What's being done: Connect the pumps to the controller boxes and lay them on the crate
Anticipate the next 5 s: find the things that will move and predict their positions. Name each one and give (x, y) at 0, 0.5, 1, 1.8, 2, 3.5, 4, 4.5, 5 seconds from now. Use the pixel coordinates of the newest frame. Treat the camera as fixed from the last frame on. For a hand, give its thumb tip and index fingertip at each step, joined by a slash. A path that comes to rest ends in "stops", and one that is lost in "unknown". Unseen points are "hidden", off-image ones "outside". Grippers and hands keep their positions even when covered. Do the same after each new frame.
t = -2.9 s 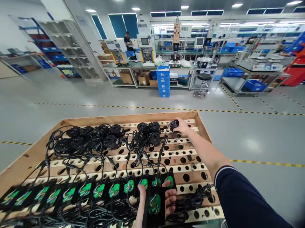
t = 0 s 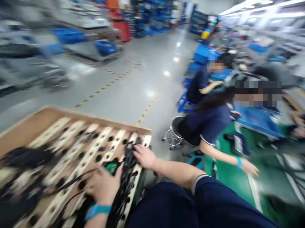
black controller box with green circuit board: hidden (289, 221) (289, 221) (236, 198) (232, 191) (250, 201) (259, 216) (255, 212) (249, 206)
right hand: (137, 158)/(134, 152) (209, 204)/(208, 194) (275, 222)/outside (251, 207)/(236, 207) (244, 202)/(232, 203) outside outside outside outside

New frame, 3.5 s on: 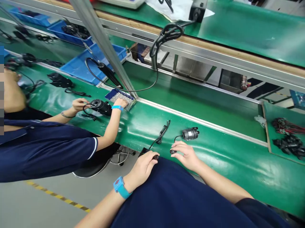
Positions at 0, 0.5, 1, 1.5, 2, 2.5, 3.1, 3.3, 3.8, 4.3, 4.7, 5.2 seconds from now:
black pump with cable: (191, 134) (192, 135) (192, 134) (192, 135) (191, 135) (191, 134) (191, 135) (187, 133) (186, 133) (187, 134) (185, 134) (184, 136)
black controller box with green circuit board: (144, 153) (152, 153) (151, 154) (148, 153) (149, 153) (151, 154) (168, 157) (173, 157) (197, 155) (195, 155) stops
left hand: (155, 160)/(159, 158) (163, 161)/(169, 157) (168, 160)/(169, 160) (166, 162)/(167, 159) (166, 162)/(168, 162) (165, 162)/(165, 168) (170, 141)/(171, 141) (177, 146)/(180, 147) (184, 161)/(179, 165) (181, 164)/(176, 168) (182, 167)/(177, 170) (179, 168)/(173, 172)
right hand: (171, 156)/(170, 153) (175, 161)/(171, 159) (177, 158)/(172, 158) (173, 162)/(169, 157) (172, 163)/(167, 158) (173, 163)/(168, 158) (175, 148)/(176, 142) (178, 151)/(176, 151) (189, 163)/(186, 162) (185, 164)/(184, 168) (185, 166)/(185, 170) (182, 169)/(181, 172)

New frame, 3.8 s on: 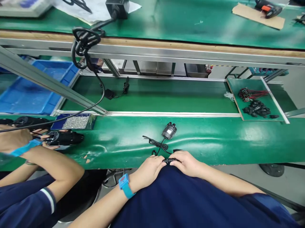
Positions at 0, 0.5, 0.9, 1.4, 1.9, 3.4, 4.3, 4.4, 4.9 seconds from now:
black pump with cable: (169, 130) (168, 131) (166, 133) (165, 135) (157, 144) (160, 137) (160, 137) (160, 137) (159, 135)
black controller box with green circuit board: (177, 151) (175, 152) (175, 153) (175, 155) (167, 160) hidden hidden hidden (165, 153)
left hand: (166, 162)/(163, 167) (164, 167)/(161, 172) (164, 169)/(161, 174) (162, 171)/(159, 177) (154, 180)/(150, 184) (156, 161)/(150, 170) (153, 165)/(150, 169) (154, 165)/(150, 170) (151, 168)/(148, 172)
right hand: (171, 163)/(169, 162) (166, 166)/(168, 168) (167, 168)/(170, 170) (165, 171)/(167, 173) (156, 180)/(161, 184) (157, 163)/(159, 162) (154, 167)/(159, 163) (154, 163)/(161, 167) (154, 168)/(159, 170)

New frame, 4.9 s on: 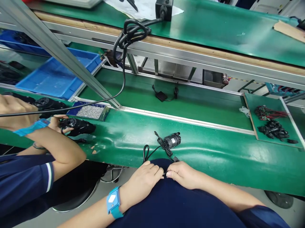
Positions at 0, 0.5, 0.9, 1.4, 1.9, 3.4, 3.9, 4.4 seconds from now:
black controller box with green circuit board: (175, 160) hidden hidden hidden outside stops
black controller box with cables: (162, 96) (162, 96) (162, 96) (162, 96) (173, 96) hidden hidden hidden
left hand: (163, 175)/(158, 178) (160, 169)/(155, 173) (158, 163)/(156, 167) unknown
right hand: (166, 176)/(169, 178) (162, 173)/(167, 169) (161, 161)/(165, 171) (155, 158)/(161, 160) (171, 101)/(177, 95) unknown

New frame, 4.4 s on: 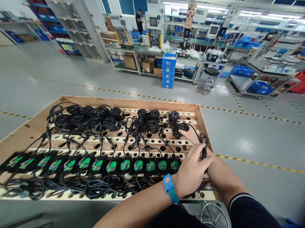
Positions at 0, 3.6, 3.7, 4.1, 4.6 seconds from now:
black pump with cable: (181, 129) (171, 125) (173, 124) (173, 127) (175, 127)
left hand: (204, 164)/(215, 159) (167, 123)/(166, 119) (168, 122)/(167, 117) (180, 137)/(181, 132) (179, 159)/(179, 157)

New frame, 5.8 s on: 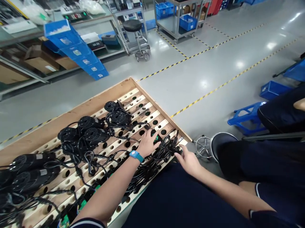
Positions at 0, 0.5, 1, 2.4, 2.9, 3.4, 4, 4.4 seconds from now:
black controller box with green circuit board: (155, 136) (154, 138) (154, 139) (154, 144) hidden hidden hidden hidden
right hand: (174, 152)/(177, 145) (177, 160)/(178, 159) (170, 147)/(171, 143) outside outside outside outside unknown

